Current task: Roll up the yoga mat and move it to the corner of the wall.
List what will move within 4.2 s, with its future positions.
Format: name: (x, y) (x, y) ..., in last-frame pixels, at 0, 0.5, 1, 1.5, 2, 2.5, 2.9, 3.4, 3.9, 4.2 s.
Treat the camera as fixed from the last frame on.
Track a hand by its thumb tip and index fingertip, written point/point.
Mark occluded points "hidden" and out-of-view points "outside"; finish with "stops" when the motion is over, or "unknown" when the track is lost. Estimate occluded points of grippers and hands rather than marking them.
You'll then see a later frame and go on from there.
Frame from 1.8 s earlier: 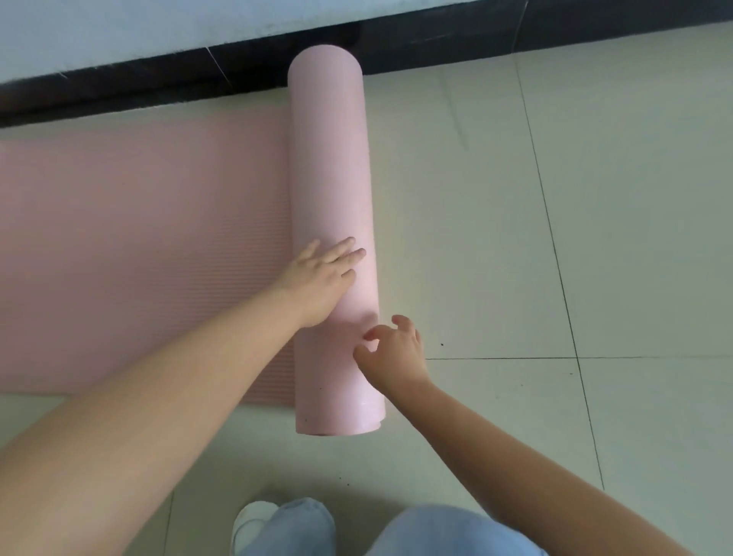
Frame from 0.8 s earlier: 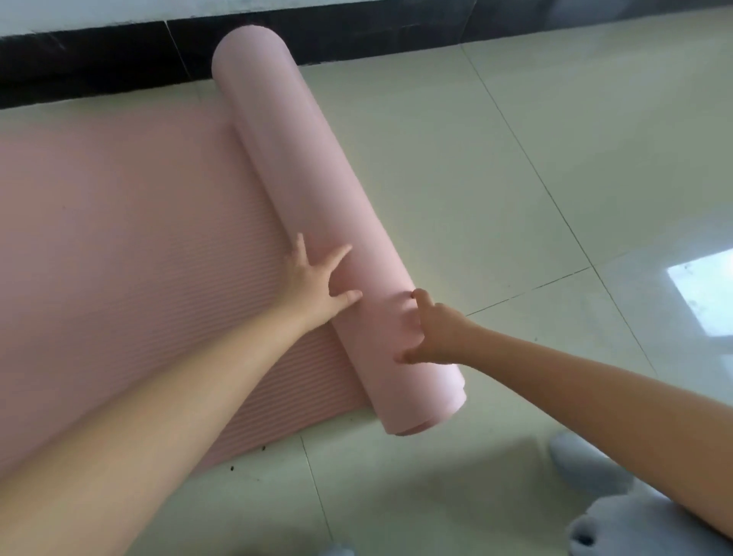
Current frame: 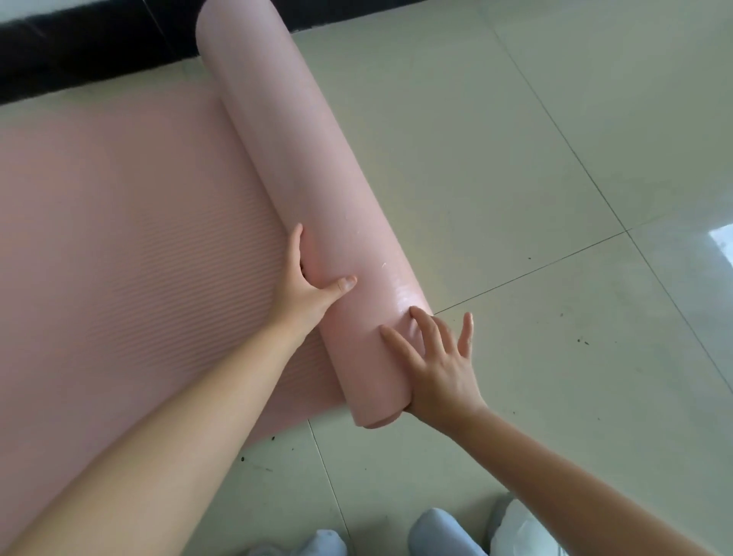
pink yoga mat: (309, 229) (298, 232) (226, 261) (145, 282) (36, 316) outside outside outside outside outside
left hand: (355, 280)/(299, 223) (344, 271)/(404, 266) (247, 313)/(273, 285) (212, 314)/(246, 285) (65, 334)/(139, 299) outside outside outside outside outside
right hand: (379, 409)/(387, 335) (405, 320)/(414, 314) (340, 352)/(345, 332) (332, 348)/(335, 358) (197, 400)/(188, 401) (59, 457)/(112, 396) outside outside outside outside

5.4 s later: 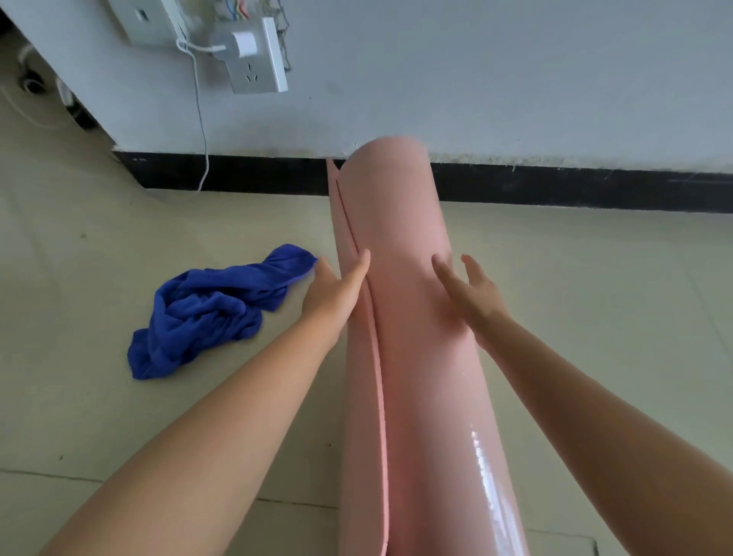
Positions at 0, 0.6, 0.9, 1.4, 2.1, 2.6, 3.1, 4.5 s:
pink yoga mat: (412, 332) (577, 228) (667, 289) hidden hidden hidden hidden hidden

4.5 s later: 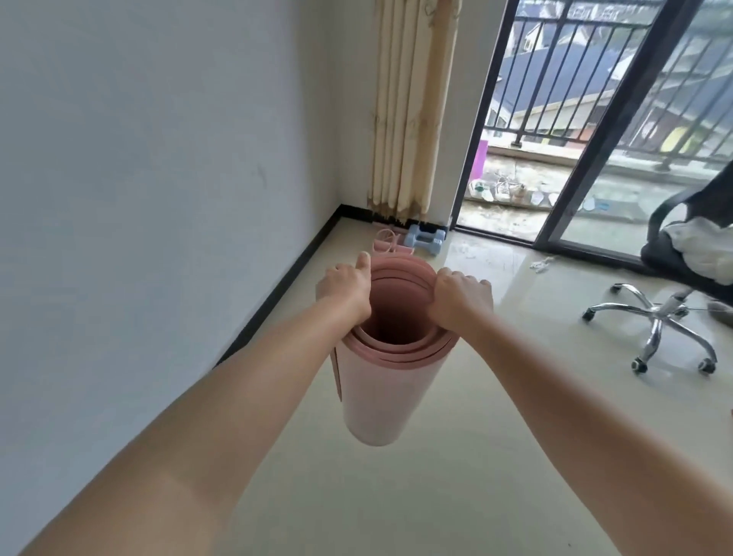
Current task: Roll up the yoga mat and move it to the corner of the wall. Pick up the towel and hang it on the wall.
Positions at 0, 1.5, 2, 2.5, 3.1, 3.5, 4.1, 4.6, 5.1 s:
pink yoga mat: (387, 361) (360, 214) (359, 222) (357, 222) (343, 203) (343, 203) (343, 203) hidden hidden
left hand: (353, 301)/(357, 260) (349, 142)/(345, 138) (343, 153)/(339, 152) (344, 152)/(334, 148) (334, 143)/(326, 142) (337, 178)/(324, 179) (385, 289)/(371, 301) (309, 447)/(288, 477) outside
right hand: (436, 298)/(441, 282) (372, 140)/(371, 137) (362, 152)/(362, 151) (354, 153)/(359, 149) (343, 139)/(338, 135) (340, 173)/(327, 172) (369, 275)/(351, 282) (288, 424)/(259, 441) outside

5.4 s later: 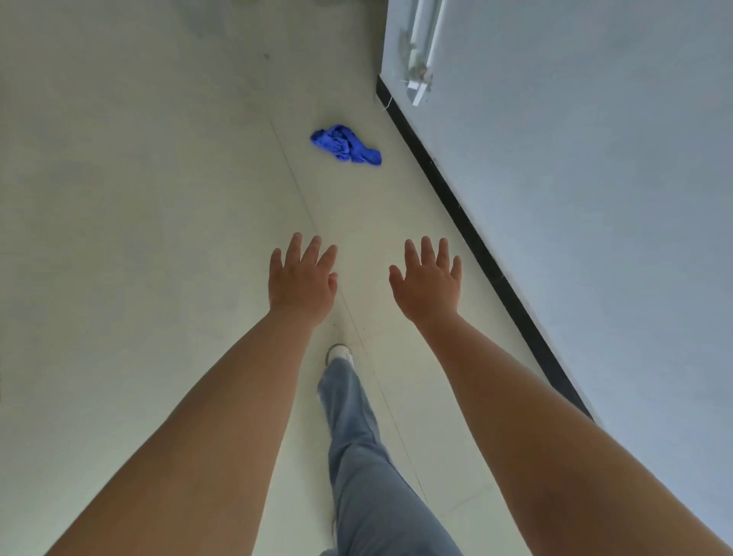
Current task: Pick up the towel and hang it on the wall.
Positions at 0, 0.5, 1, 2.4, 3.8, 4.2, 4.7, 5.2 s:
blue towel: (345, 146) (345, 146) (345, 146) (335, 110) (286, 78) (155, 225) outside hidden
left hand: (332, 266)/(330, 234) (272, 49)/(276, 36) (277, 9)/(283, 8) (316, 97)/(315, 95) outside (166, 82)/(142, 65) unknown
right hand: (395, 264)/(411, 236) (322, 54)/(337, 46) (306, 15)/(321, 18) (338, 101)/(337, 108) (226, 28)/(244, 41) (43, 174)/outside unknown

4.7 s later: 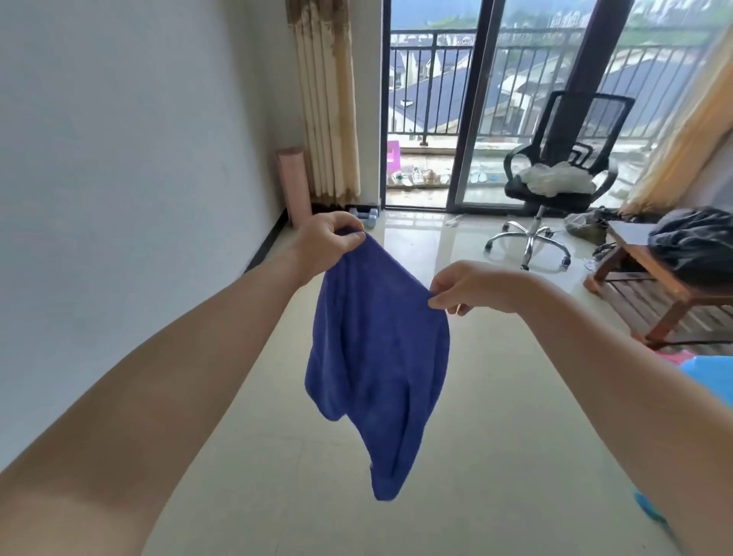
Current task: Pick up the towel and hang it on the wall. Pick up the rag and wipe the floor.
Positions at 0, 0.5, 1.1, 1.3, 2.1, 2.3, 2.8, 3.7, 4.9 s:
blue towel: (380, 350) (436, 195) (362, 105) (348, 89) (240, 29) (217, 12) outside outside hidden
left hand: (363, 232)/(368, 236) (411, 137)/(414, 140) (356, 52)/(363, 54) (338, 43)/(342, 45) outside outside outside (213, 8)/outside (311, 212)/(303, 221)
right hand: (429, 300)/(433, 305) (442, 143)/(438, 149) (377, 53)/(373, 58) (355, 44)/(354, 45) outside outside outside (215, 1)/outside (284, 201)/(264, 206)

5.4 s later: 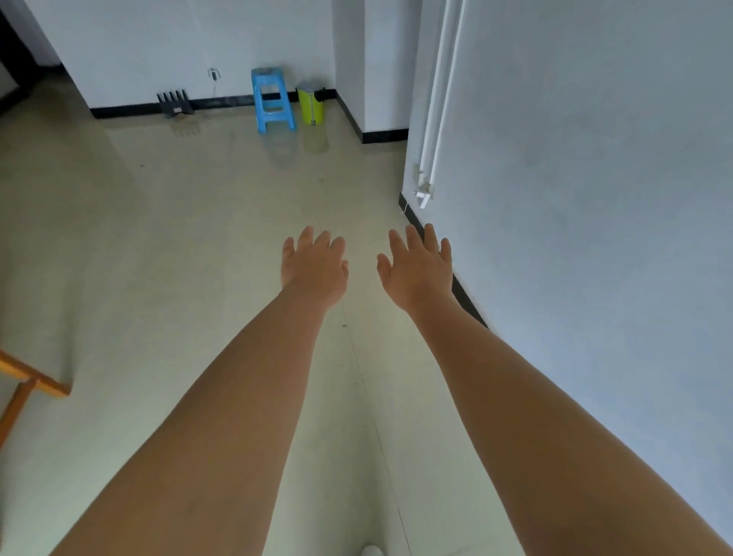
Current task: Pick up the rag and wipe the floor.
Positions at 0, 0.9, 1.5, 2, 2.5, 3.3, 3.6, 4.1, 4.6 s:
small grayish-pink rag: (266, 71) (266, 71) (266, 71) (266, 71) (266, 71) (266, 71) (264, 76) (269, 69) (288, 52)
left hand: (343, 254)/(337, 230) (295, 51)/(295, 45) (257, 16)/(256, 13) (258, 11)/(258, 9) (242, 16)/(241, 15) (255, 62)/(255, 66) (260, 73)/(259, 77) (262, 68)/(262, 67) (289, 46)/(292, 50)
right hand: (381, 252)/(392, 224) (313, 49)/(320, 42) (273, 17)/(278, 12) (270, 8)/(274, 5) (257, 14)/(260, 12) (267, 63)/(268, 66) (267, 78)/(267, 76) (268, 71)/(269, 67) (285, 48)/(289, 52)

